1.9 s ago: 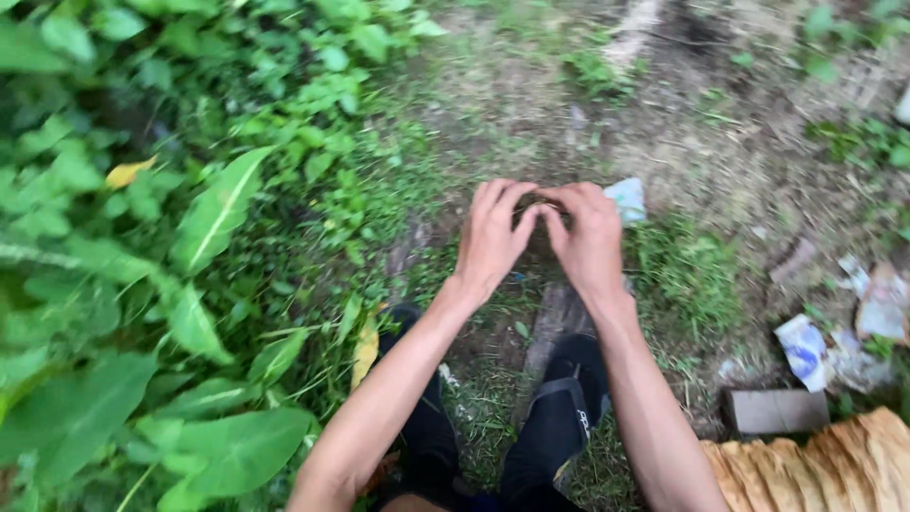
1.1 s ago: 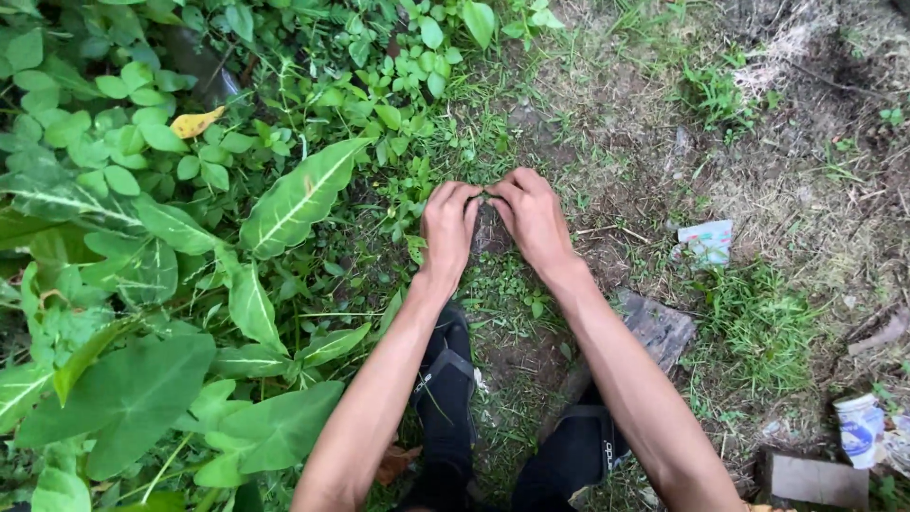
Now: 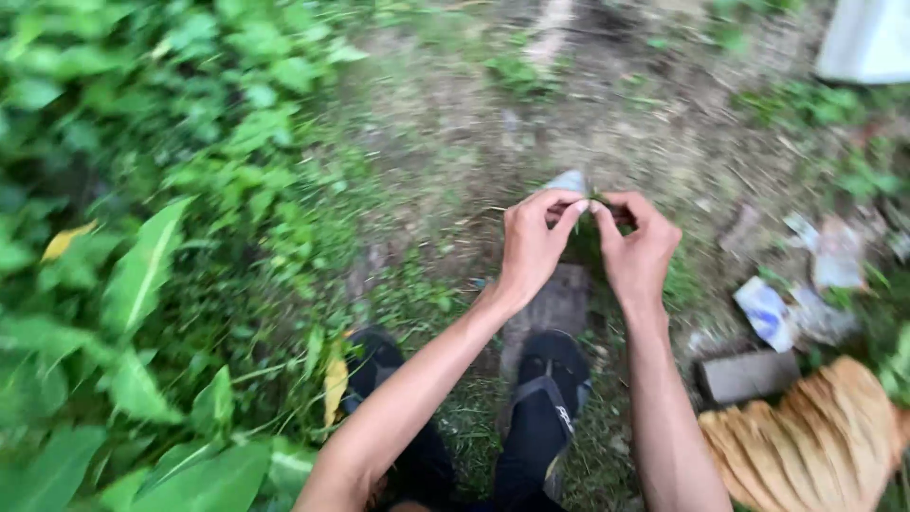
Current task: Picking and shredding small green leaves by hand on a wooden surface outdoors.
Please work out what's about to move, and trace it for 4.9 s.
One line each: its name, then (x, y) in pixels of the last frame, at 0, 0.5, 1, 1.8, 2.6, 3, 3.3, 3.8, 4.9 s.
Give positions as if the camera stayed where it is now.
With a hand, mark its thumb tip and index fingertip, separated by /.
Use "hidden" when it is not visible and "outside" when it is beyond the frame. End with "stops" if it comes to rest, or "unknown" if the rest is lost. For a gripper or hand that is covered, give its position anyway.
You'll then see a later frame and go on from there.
small grass sprig: (593, 199) (654, 233) hidden hidden hidden hidden hidden hidden hidden
small grass sprig: hidden hidden hidden (350, 206) (411, 210) (600, 201) (671, 208) hidden hidden
left hand: (577, 204)/(574, 193) (644, 231)/(644, 222) (514, 204)/(513, 190) (350, 221)/(342, 201) (399, 215)/(399, 207) (592, 202)/(591, 190) (662, 211)/(666, 201) (614, 207)/(617, 189) (341, 175)/(331, 155)
right hand: (599, 206)/(607, 197) (661, 240)/(667, 226) (529, 201)/(529, 190) (364, 217)/(350, 197) (423, 213)/(419, 204) (609, 203)/(612, 195) (678, 216)/(683, 206) (637, 202)/(644, 190) (349, 172)/(332, 145)

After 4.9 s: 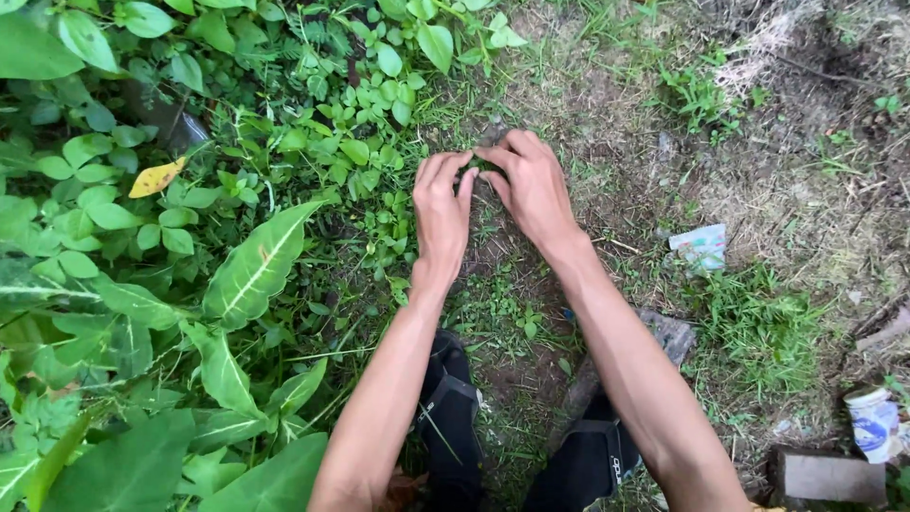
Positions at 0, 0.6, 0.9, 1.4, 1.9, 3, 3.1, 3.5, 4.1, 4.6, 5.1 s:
pile of pulled grass: (754, 327) (754, 327) (754, 327) (754, 327) (754, 327) outside outside outside stops
small grass sprig: (473, 162) (481, 170) (548, 194) (785, 303) hidden hidden hidden hidden hidden hidden hidden
leafy green weed tuft: (702, 100) (702, 100) (702, 100) (702, 100) (702, 100) (702, 100) (702, 100) (702, 100) (702, 100) (693, 151) (773, 190)
left hand: (473, 177)/(470, 154) (468, 178)/(473, 168) (533, 196)/(535, 188) (772, 305)/(783, 294) (831, 372)/(849, 354) (851, 282)/outside (822, 270)/outside (784, 282)/(877, 217) (715, 163)/(742, 101) (709, 156)/(732, 141) (796, 202)/(823, 185)
right hand: (486, 180)/(479, 147) (491, 177)/(492, 166) (554, 201)/(557, 191) (788, 314)/(800, 300) (853, 398)/(879, 381) (900, 319)/outside (879, 308)/outside (843, 314)/outside (747, 162)/(779, 114) (754, 155)/(759, 144) (841, 213)/(858, 196)

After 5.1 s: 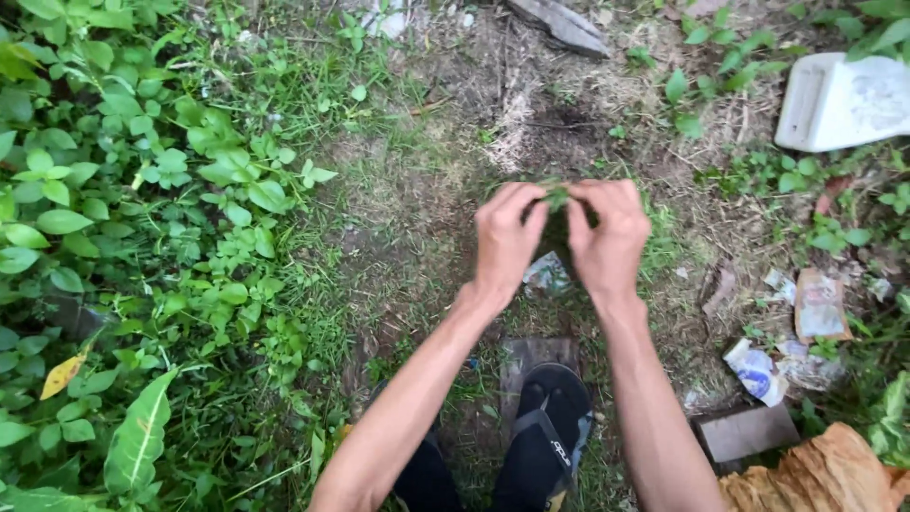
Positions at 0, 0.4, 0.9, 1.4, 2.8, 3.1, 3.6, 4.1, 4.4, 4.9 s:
leafy green weed tuft: (556, 195) (648, 219) hidden hidden hidden hidden hidden hidden hidden hidden
small grass sprig: hidden hidden hidden (475, 181) (618, 221) hidden hidden hidden hidden hidden
small green weed sprig: hidden hidden hidden hidden hidden hidden (504, 136) (488, 143) (499, 156) (634, 204)
left hand: (542, 205)/(550, 187) (643, 218)/(643, 209) (576, 211)/(574, 197) (474, 198)/(463, 170) (607, 223)/(605, 219) (601, 212)/(602, 194) (494, 155)/(488, 120) (481, 153)/(480, 147) (491, 160)/(487, 154) (626, 199)/(630, 197)
right hand: (571, 202)/(569, 188) (658, 232)/(664, 219) (626, 214)/(631, 193) (483, 189)/(480, 168) (625, 229)/(629, 218) (634, 223)/(641, 204) (512, 158)/(521, 130) (492, 154)/(496, 144) (501, 168)/(507, 153) (635, 211)/(648, 197)

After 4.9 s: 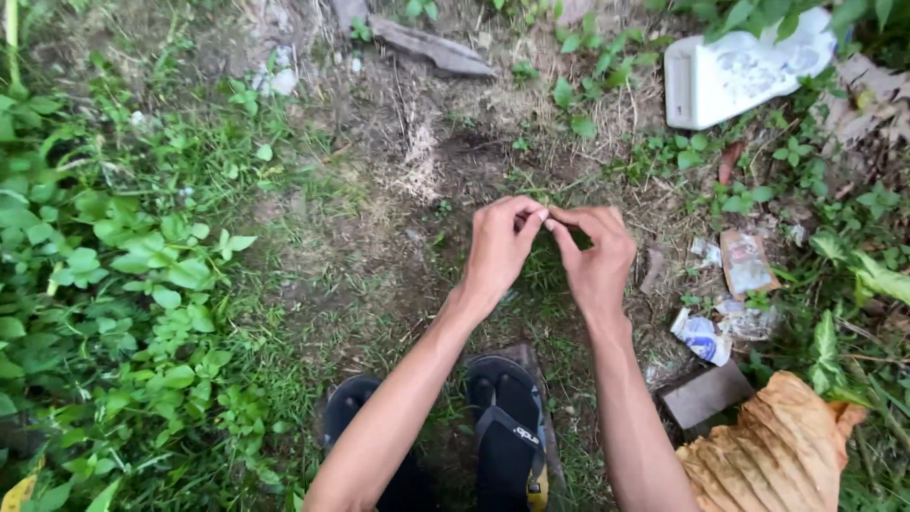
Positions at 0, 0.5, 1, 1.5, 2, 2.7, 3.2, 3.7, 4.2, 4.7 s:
small grass sprig: hidden hidden hidden (354, 208) (362, 217) (562, 220) hidden hidden hidden hidden
small grass sprig: hidden hidden hidden hidden hidden hidden hidden hidden (368, 181) (433, 185)
left hand: (539, 213)/(543, 209) (499, 228)/(496, 220) (355, 228)/(327, 200) (354, 217)/(350, 206) (356, 223)/(356, 219) (554, 225)/(550, 218) (541, 234)/(539, 224) (378, 211)/(362, 191) (364, 186)/(360, 178) (425, 191)/(422, 182)
right hand: (549, 223)/(557, 207) (538, 221)/(541, 214) (375, 226)/(369, 184) (361, 218)/(355, 200) (370, 222)/(365, 211) (570, 229)/(571, 219) (562, 230)/(562, 220) (389, 211)/(381, 177) (372, 186)/(370, 175) (440, 192)/(442, 182)

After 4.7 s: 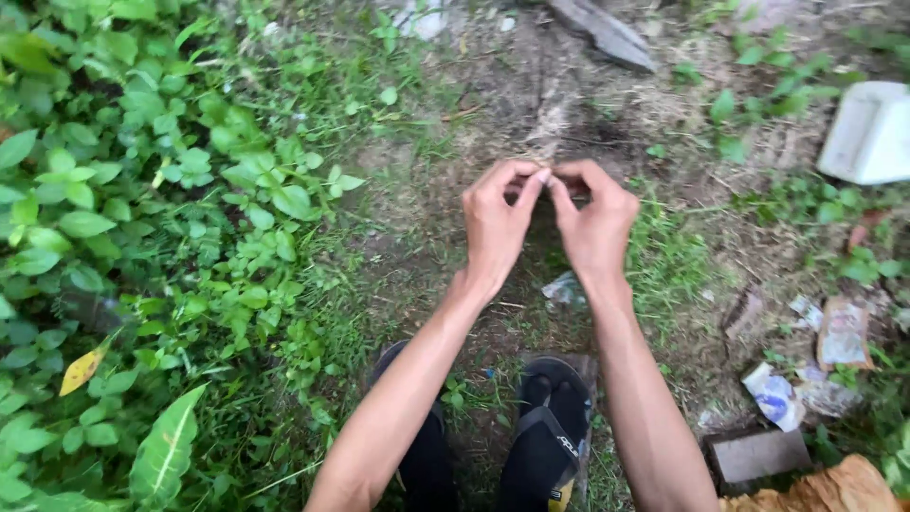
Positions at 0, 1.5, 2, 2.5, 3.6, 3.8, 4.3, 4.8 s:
small grass sprig: hidden (424, 139) (426, 140) (459, 170) (630, 244) hidden hidden hidden
left hand: (541, 174)/(540, 165) (417, 163)/(397, 124) (419, 159)/(423, 140) (450, 176)/(454, 168) (617, 247)/(621, 239) (602, 233)/(605, 221) (450, 149)/(439, 125) (442, 126)/(439, 120)
right hand: (553, 179)/(559, 169) (440, 178)/(449, 132) (437, 151)/(435, 140) (468, 168)/(467, 158) (632, 252)/(645, 245) (616, 240)/(622, 228) (466, 159)/(468, 134) (453, 133)/(456, 122)

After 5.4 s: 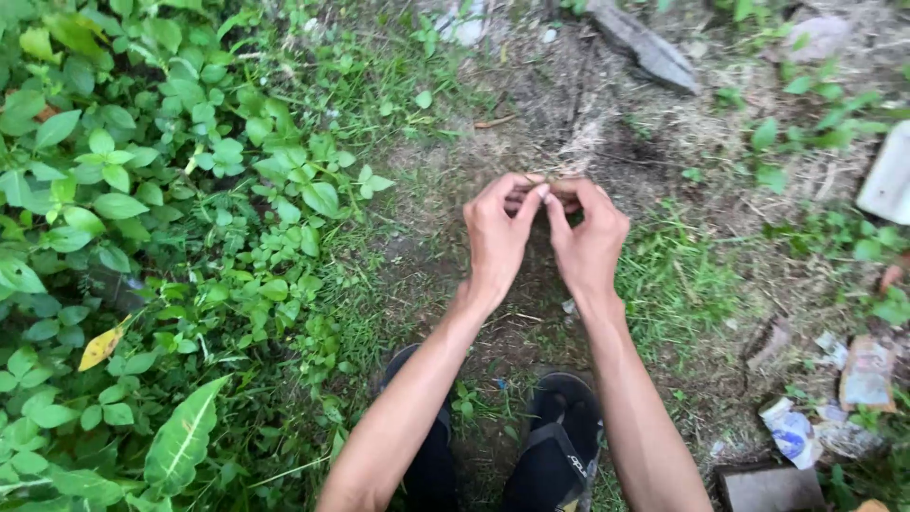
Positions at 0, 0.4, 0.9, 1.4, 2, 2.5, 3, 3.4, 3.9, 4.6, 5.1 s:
small grass sprig: (546, 186) (668, 250) (672, 272) hidden hidden hidden hidden hidden hidden hidden hidden
small grass sprig: hidden hidden hidden hidden hidden (411, 184) (454, 198) (606, 222) (684, 272) hidden hidden
left hand: (540, 188)/(538, 179) (660, 249)/(662, 240) (654, 280)/(659, 270) (549, 230)/(547, 214) (407, 207)/(374, 171) (405, 192)/(403, 182) (444, 204)/(443, 195) (593, 225)/(594, 214) (670, 277)/(676, 271) (762, 300)/(788, 285) (909, 335)/outside
right hand: (550, 198)/(556, 189) (664, 260)/(674, 251) (670, 282)/(679, 276) (563, 238)/(568, 231) (423, 210)/(421, 162) (418, 190)/(412, 178) (461, 200)/(463, 196) (611, 231)/(619, 227) (688, 286)/(694, 280) (788, 323)/(804, 311) outside

